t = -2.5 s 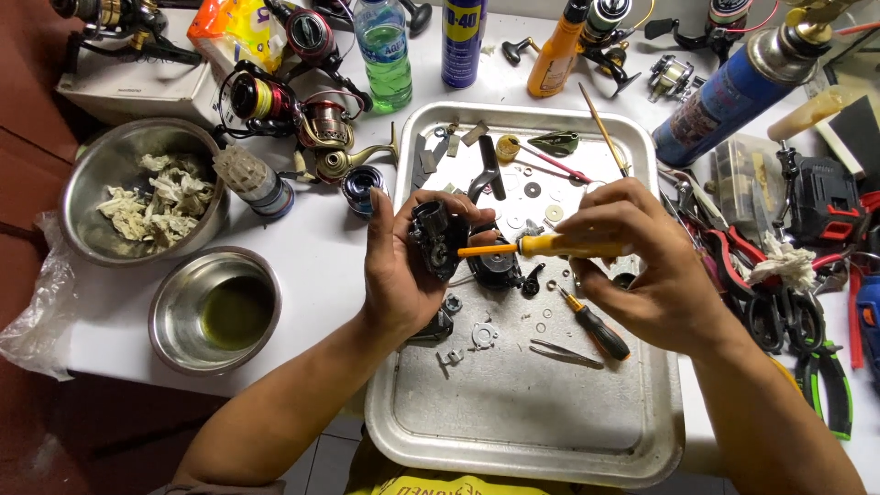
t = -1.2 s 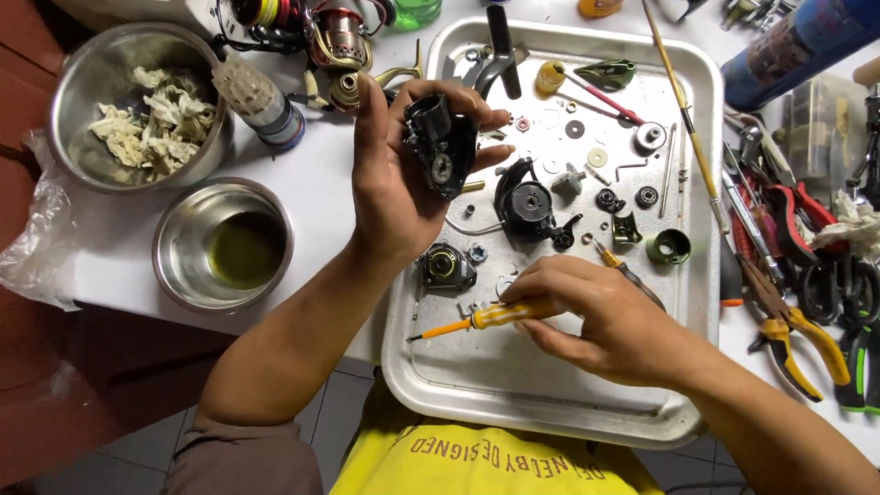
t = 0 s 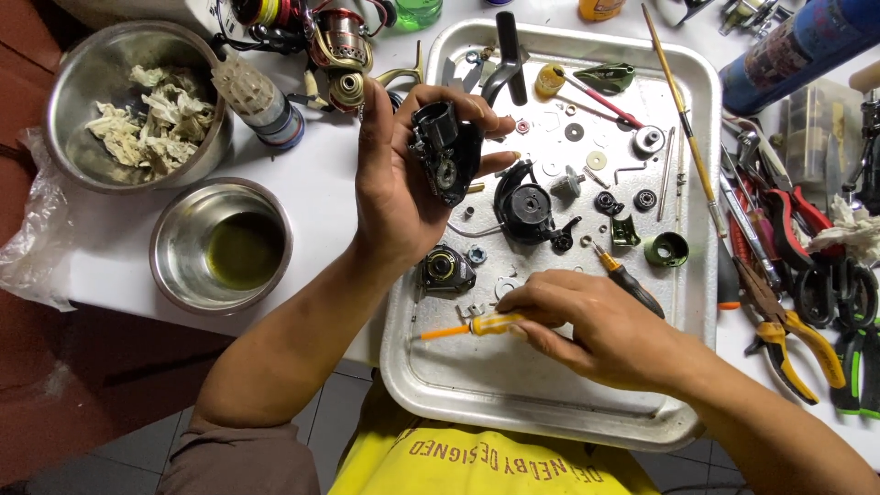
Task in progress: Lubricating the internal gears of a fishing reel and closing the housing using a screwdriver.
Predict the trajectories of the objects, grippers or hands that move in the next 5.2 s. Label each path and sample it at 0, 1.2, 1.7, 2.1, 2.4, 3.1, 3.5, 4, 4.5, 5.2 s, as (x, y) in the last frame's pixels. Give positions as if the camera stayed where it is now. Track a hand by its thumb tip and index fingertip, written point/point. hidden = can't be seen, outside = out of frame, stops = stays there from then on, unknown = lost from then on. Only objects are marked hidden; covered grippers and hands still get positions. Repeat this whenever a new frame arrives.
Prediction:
black fishing reel body: (445, 151) (446, 155) (447, 157) (447, 159) (448, 158) (449, 159) (449, 159) (455, 165) (469, 177) (487, 177)
yellow screwdriver: (490, 325) (473, 340) hidden hidden hidden hidden hidden hidden (515, 357) (515, 357)
metal tweezers: (598, 320) (598, 320) (598, 320) (598, 320) (598, 320) (598, 320) (598, 320) (598, 320) (598, 320) (583, 307)
small silver gear: (445, 175) (445, 177) (446, 180) (446, 181) (447, 180) (448, 182) (448, 182) (452, 188) (464, 200) (480, 198)
left hand: (362, 93)/(470, 109) (363, 97)/(472, 113) (365, 100)/(472, 117) (366, 102)/(471, 118) (366, 102)/(471, 117) (369, 103)/(475, 117) (368, 102)/(474, 118) (378, 103)/(484, 125) (415, 114)/(505, 137) (442, 119)/(516, 139)
right hand: (520, 328)/(503, 308) (512, 364)/(478, 327) (457, 356)/(432, 336) (456, 349)/(422, 333) (448, 355)/(413, 336) (449, 357)/(418, 339) (464, 349)/(407, 333) (477, 368)/(439, 339) (565, 296)/(582, 289) (582, 320)/(599, 308)

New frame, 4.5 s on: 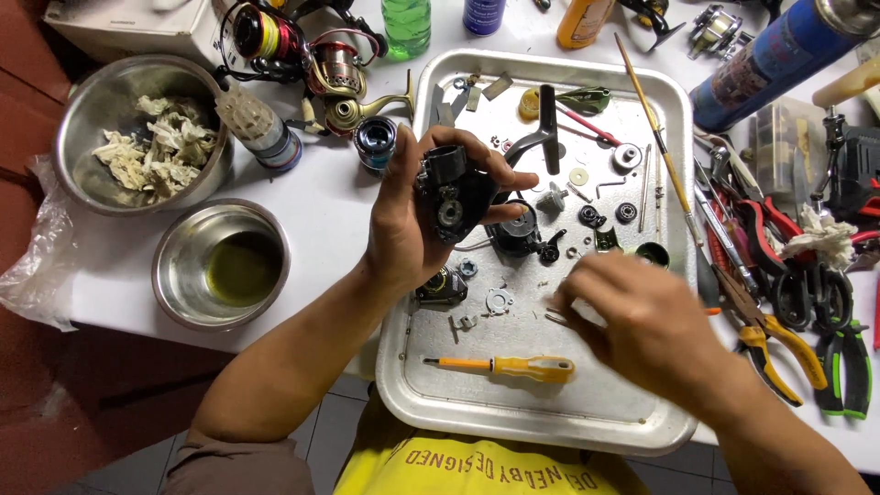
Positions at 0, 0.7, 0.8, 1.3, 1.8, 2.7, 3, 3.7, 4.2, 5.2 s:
black fishing reel body: (454, 193) (471, 192) (475, 195) (498, 217) (501, 219) (511, 225) (510, 224) (486, 203) (452, 179) (462, 194)
metal tweezers: (557, 318) (568, 311) (569, 306) (589, 252) (541, 239) (550, 238) (553, 238) (584, 205) (514, 247) (452, 311)
small silver gear: (450, 213) (466, 210) (470, 214) (489, 237) (493, 237) (502, 243) (507, 244) (560, 204) (499, 253) (427, 326)
left hand: (403, 137)/(485, 156) (428, 140)/(496, 157) (435, 144)/(501, 162) (467, 169)/(522, 182) (472, 182)/(523, 185) (512, 206)/(534, 194) (508, 198)/(532, 190) (473, 172)/(505, 168) (437, 143)/(466, 135) (438, 153)/(476, 147)
right hand: (551, 303)/(566, 296) (570, 328)/(586, 316) (572, 320)/(581, 313) (596, 267)/(571, 246) (536, 263)/(540, 233) (534, 256)/(547, 249) (537, 260)/(541, 241) (588, 217)/(578, 234) (531, 265)/(529, 280) (463, 323)/(483, 320)

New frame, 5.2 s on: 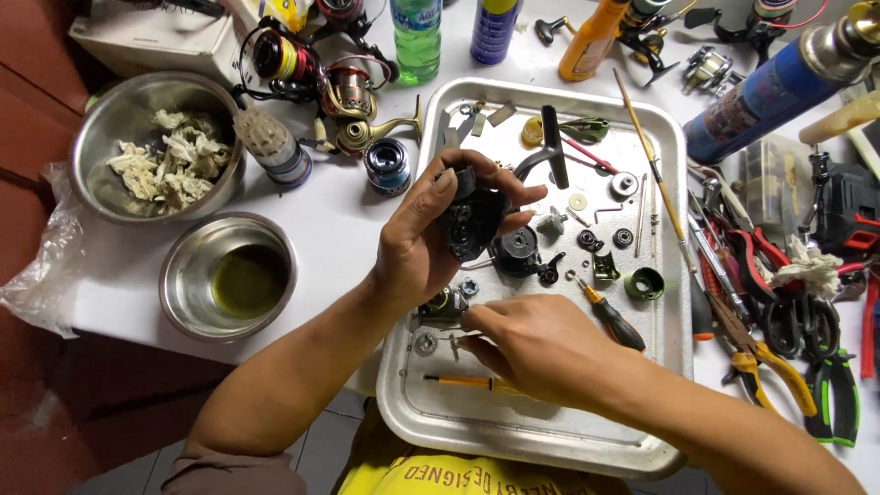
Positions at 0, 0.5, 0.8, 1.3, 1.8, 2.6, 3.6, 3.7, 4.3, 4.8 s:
black fishing reel body: (473, 217) (497, 236) (504, 244) (533, 265) (537, 269) (517, 255) (523, 301) (527, 306) (541, 256) (528, 239)
metal tweezers: (461, 329) (565, 297) (574, 305) (591, 285) (592, 291) (561, 340) (579, 352) stops
left hand: (452, 179)/(487, 175) (476, 189)/(523, 188) (487, 205)/(530, 203) (523, 246)/(558, 225) (526, 251)/(564, 228) (495, 223)/(538, 210) (521, 338)/(566, 232) (528, 340)/(574, 236) (560, 315)/(558, 215) (543, 264)/(552, 208)
right hand: (465, 340)/(486, 338) (557, 314)/(554, 293) (565, 318)/(565, 304) (581, 304)/(580, 275) (578, 308)/(581, 283) (558, 342)/(571, 340) (599, 320)/(619, 247) (595, 319)/(600, 246) (604, 303)/(626, 253) (619, 395)/(601, 293)

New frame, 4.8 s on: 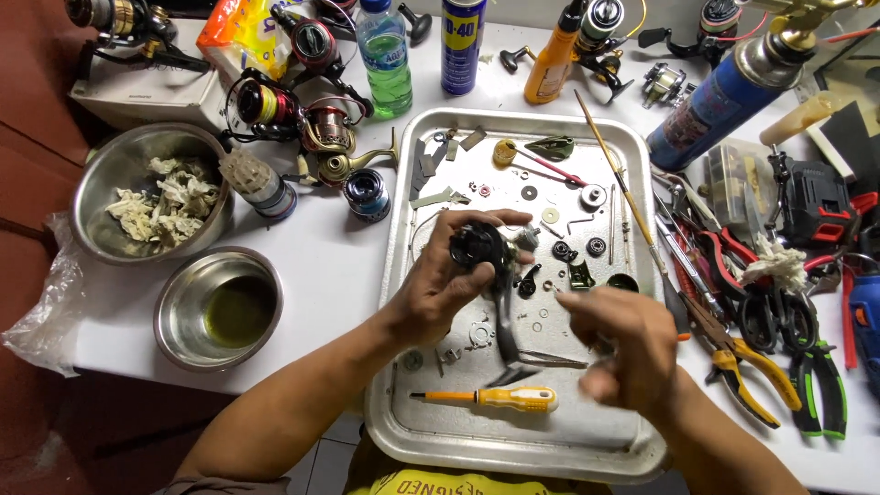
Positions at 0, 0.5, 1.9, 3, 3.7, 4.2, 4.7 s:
black fishing reel body: (483, 253) (522, 284) (516, 278) (472, 250) (472, 247) (475, 247) (469, 242)
small round black cap: hidden hidden hidden (546, 314) (553, 326) (559, 334) (559, 334)
left hand: (495, 275)/(504, 224) (520, 304)/(549, 250) (526, 298)/(541, 252) (448, 220)/(508, 214) (450, 218)/(504, 213) (454, 220)/(503, 217) (464, 219)/(478, 221)
right hand: (579, 395)/(559, 300) (540, 317)/(551, 304) (538, 310)/(543, 298) (564, 321)/(556, 303) (557, 304)/(560, 301) (576, 300)/(573, 288) (555, 318)/(555, 303)

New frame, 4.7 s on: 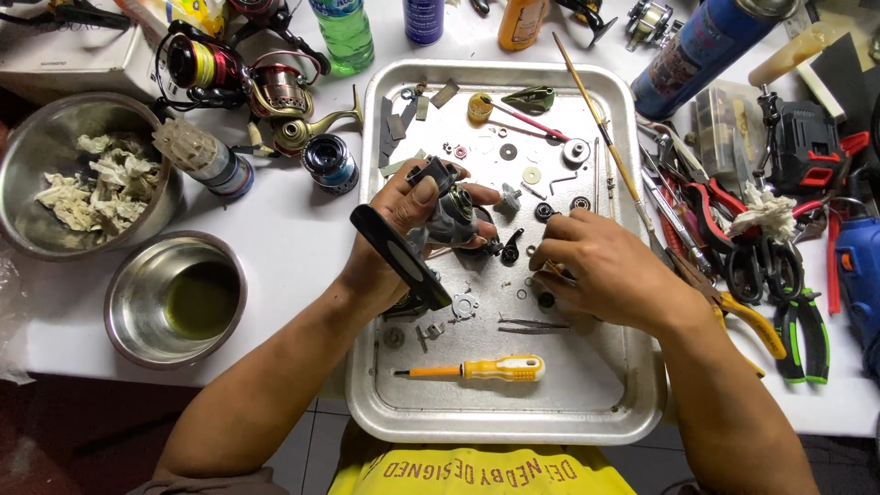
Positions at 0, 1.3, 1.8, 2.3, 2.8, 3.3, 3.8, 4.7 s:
black fishing reel body: (443, 210) (439, 208) (429, 201) (424, 199) (430, 200) stops
left hand: (434, 185)/(451, 186) (426, 182)/(448, 177) (409, 172)/(444, 161) (406, 174)/(438, 160) (411, 175)/(439, 166) (416, 174)/(449, 163) stops
right hand: (541, 284)/(540, 269) (582, 268)/(585, 252) (738, 325)/(737, 269) (503, 328)/(508, 313) (553, 318)/(556, 313) (760, 305)/(742, 271) (546, 330)/(544, 317) (541, 328)/(542, 313)

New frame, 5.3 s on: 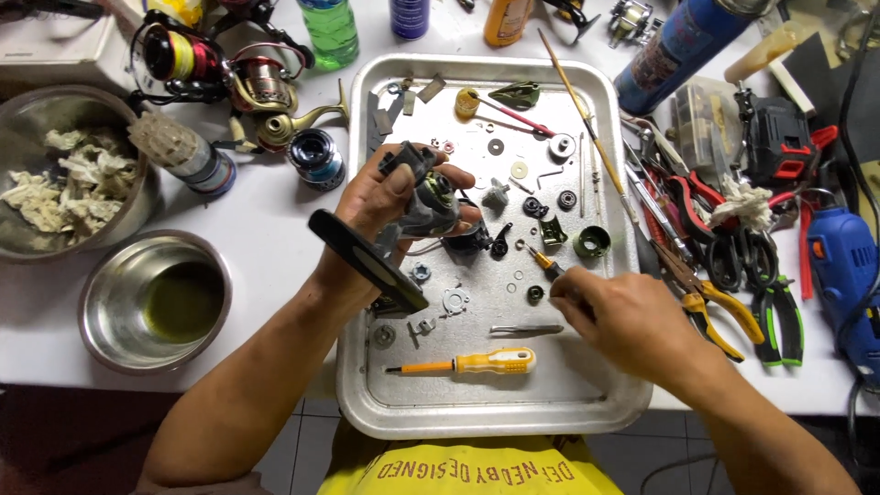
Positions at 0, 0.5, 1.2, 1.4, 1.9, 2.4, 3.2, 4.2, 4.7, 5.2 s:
black fishing reel body: (425, 199) (431, 199) (425, 200) (430, 202) (436, 211) (467, 220) (494, 253) (485, 254) (484, 259) (485, 240)
left hand: (408, 173)/(438, 160) (412, 173)/(440, 165) (409, 175)/(438, 162) (412, 175)/(442, 161) (427, 186)/(443, 179) (458, 226)/(452, 196) (461, 226)/(501, 217) (445, 264)/(507, 207) (444, 272)/(506, 212) (452, 233)/(509, 219)
right hand: (554, 307)/(557, 301) (556, 306)/(551, 286) (630, 291)/(633, 281) (739, 279)/(730, 262) (588, 313)/(611, 266) (559, 231)/(549, 206) (580, 185)/(533, 215) (605, 317)/(576, 235) (604, 319)/(577, 233) (600, 209)/(545, 207)

